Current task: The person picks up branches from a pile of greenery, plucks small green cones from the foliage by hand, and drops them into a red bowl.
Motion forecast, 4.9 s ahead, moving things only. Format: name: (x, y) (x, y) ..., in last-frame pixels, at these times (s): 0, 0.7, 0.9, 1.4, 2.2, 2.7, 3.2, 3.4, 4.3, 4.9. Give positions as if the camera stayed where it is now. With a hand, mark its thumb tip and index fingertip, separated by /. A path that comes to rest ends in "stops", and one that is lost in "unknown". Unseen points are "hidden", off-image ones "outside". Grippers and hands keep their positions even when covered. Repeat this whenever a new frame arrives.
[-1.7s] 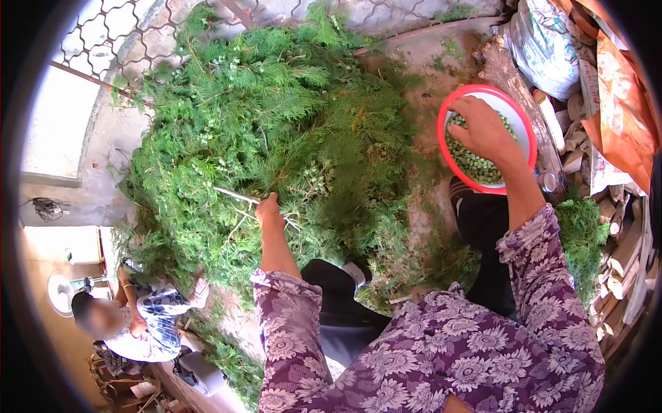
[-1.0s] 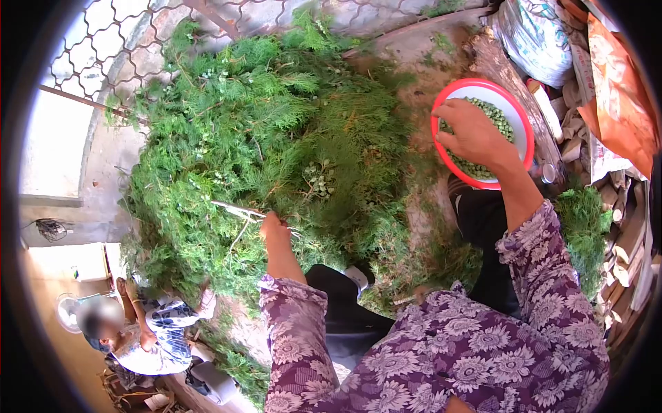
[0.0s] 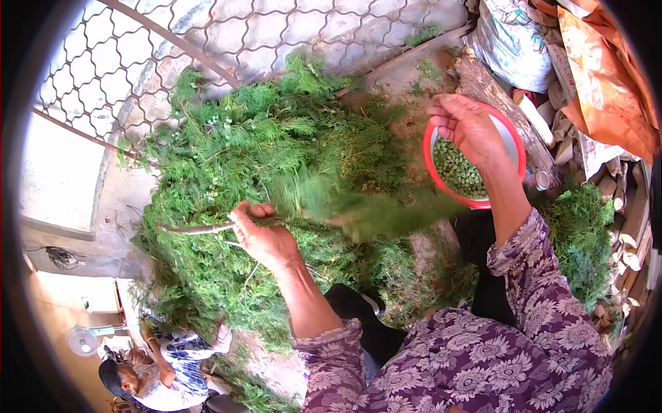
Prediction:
leafy cypress branch with cones: (331, 212) (346, 235) (350, 241) (351, 241) (351, 238) (362, 163) (369, 186) (384, 189) (364, 188) (360, 189)
left hand: (233, 212)/(248, 205) (244, 208)/(260, 205) (247, 206)/(264, 203) (248, 206)/(262, 204) (248, 209)/(271, 197) (331, 191)/(348, 180) (345, 194)/(357, 185) (341, 201)/(353, 190) (332, 207)/(347, 194) (332, 208)/(347, 198)
right hand: (443, 100)/(432, 102) (395, 162)/(390, 150) (375, 204)/(365, 171) (379, 210)/(373, 193) (377, 217)/(361, 196) (383, 179)/(377, 168) (378, 242)/(362, 223) (376, 255)/(361, 234) (383, 195)/(382, 187) (382, 198)/(382, 190)

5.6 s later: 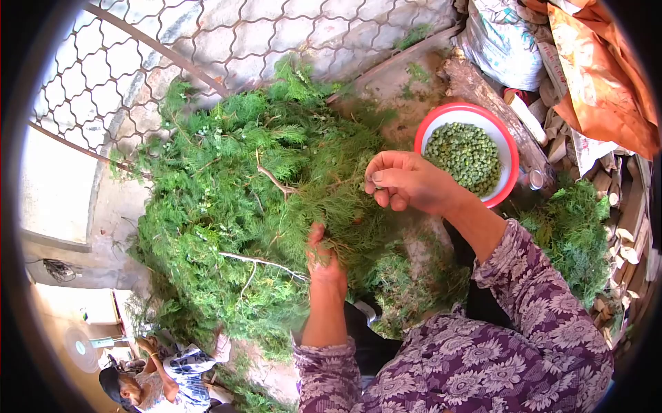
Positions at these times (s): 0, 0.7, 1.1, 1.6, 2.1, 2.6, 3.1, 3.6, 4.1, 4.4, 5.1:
leafy cypress branch with cones: (341, 198) (346, 195) (343, 196) (339, 199) (339, 200) (344, 210) (344, 207) (340, 215) (338, 214) (339, 216) (342, 218)
left hand: (322, 219)/(334, 204) (326, 220)/(339, 203) (321, 217)/(334, 206) (313, 225)/(326, 215) (315, 219)/(327, 207) (335, 210)/(345, 202) (357, 210)/(359, 201) (353, 215)/(354, 210) (350, 216)/(350, 210) (349, 219)/(347, 213) (321, 219)/(331, 207)
right hand: (377, 178)/(372, 180) (366, 205)/(366, 191) (363, 205)/(363, 195) (368, 197)/(365, 194) (377, 170)/(371, 179) (378, 186)/(361, 169) (371, 212)/(351, 181) (372, 218)/(349, 190) (360, 215)/(361, 210) (362, 222)/(361, 212) (369, 204)/(368, 208)

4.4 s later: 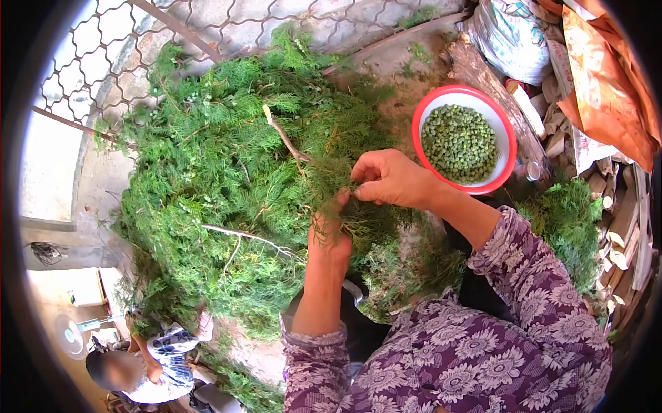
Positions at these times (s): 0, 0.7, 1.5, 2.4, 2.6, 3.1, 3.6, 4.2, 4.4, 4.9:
leafy cypress branch with cones: (333, 186) (338, 189) (339, 182) (327, 179) (336, 179) (343, 177) (357, 173) (376, 199) (383, 212) (378, 193)
left hand: (344, 191)/(342, 183) (314, 188)/(325, 176) (316, 190)/(328, 178) (284, 190)/(297, 177) (283, 193)/(292, 182) (298, 201)/(303, 192) (301, 187)/(292, 175) (369, 214)/(372, 185) (377, 225)/(378, 210) (373, 210)/(370, 211)
right hand: (359, 194)/(357, 183) (369, 174)/(367, 178) (362, 195)/(371, 196) (391, 167)/(380, 162) (423, 111)/(417, 110) (418, 131)/(411, 105) (409, 167)/(386, 152) (407, 198)/(386, 186) (408, 209)/(386, 199) (401, 126)/(396, 102)

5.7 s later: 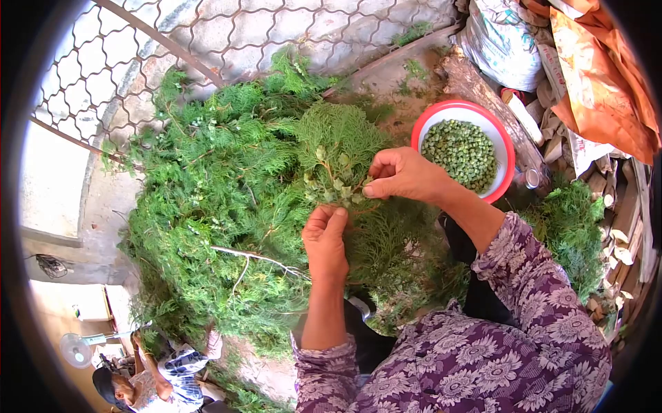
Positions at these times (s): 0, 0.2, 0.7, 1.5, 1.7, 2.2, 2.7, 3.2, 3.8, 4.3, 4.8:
leafy cypress branch with cones: (352, 196) (353, 198) (354, 199) (350, 193) (349, 194) (353, 204) (353, 201) (353, 200) (353, 195) (337, 195) (348, 190)
left hand: (343, 209)/(344, 215) (344, 210)/(345, 216) (337, 208)/(337, 213) (345, 206)/(345, 213) (345, 207)/(346, 214) (336, 209)/(336, 213) (339, 210)/(339, 215) (343, 210)/(342, 216) (348, 208)/(346, 216) (333, 204)/(332, 210) (354, 206)/(353, 205)
right hand: (367, 189)/(372, 184) (364, 185)/(372, 180) (380, 156)/(378, 153) (358, 205)/(373, 194) (359, 203)/(372, 195) (368, 192)/(367, 195) (360, 201)/(359, 202) (360, 196)/(360, 197) (362, 190)/(367, 194) (374, 175)/(374, 172) (357, 203)/(364, 202)

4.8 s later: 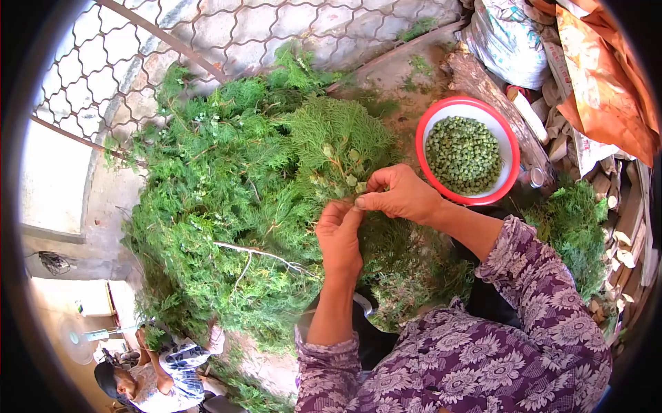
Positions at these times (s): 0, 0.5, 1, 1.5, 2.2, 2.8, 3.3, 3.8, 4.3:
leafy cypress branch with cones: (352, 188) (350, 195) (348, 198) (348, 187) (363, 188) (364, 192) (364, 195) (364, 195) (355, 199)
handful of small green cones: hidden (359, 199) (390, 161) hidden hidden hidden hidden hidden hidden
left hand: (358, 204)/(356, 203) (352, 206)/(348, 209) (338, 208)/(338, 210) (342, 205)/(341, 204) (365, 209)/(367, 213) (367, 212)/(367, 217) (370, 216)/(369, 223) (371, 219)/(370, 224) (365, 222)/(362, 230)
right hand: (361, 202)/(368, 200) (361, 202)/(363, 203) (393, 150)/(389, 149) (458, 108)/(463, 90) (386, 173)/(383, 161) (388, 175)/(386, 166) (383, 164)/(384, 153) (376, 171)/(381, 166) (381, 148)/(388, 162)

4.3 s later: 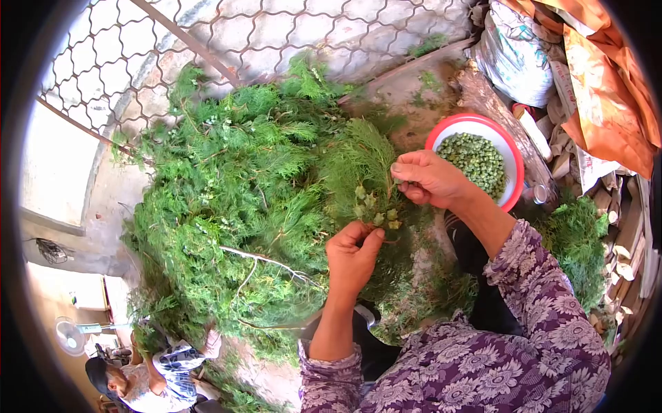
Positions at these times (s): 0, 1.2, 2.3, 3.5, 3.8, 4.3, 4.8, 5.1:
leafy cypress branch with cones: (372, 209) (380, 211) (386, 220) (386, 224) (384, 223) (387, 224) (385, 227) (382, 223)
handful of small green cones: (405, 183) (400, 191) (412, 188) (407, 194) (396, 202) hidden hidden hidden
left hand: (380, 231)/(377, 239) (385, 235)/(380, 240) (385, 241)/(381, 243) (385, 243)/(382, 247) (385, 241)/(380, 240) (383, 240)/(381, 245) (380, 244)/(377, 248) (372, 238)/(367, 241)
right hand: (399, 160)/(405, 173) (388, 204)/(384, 195) (410, 165)/(401, 174) (399, 181)/(394, 186) (381, 223)/(391, 213) (388, 206)/(399, 213) (391, 216)/(407, 223) (397, 219)/(413, 225)

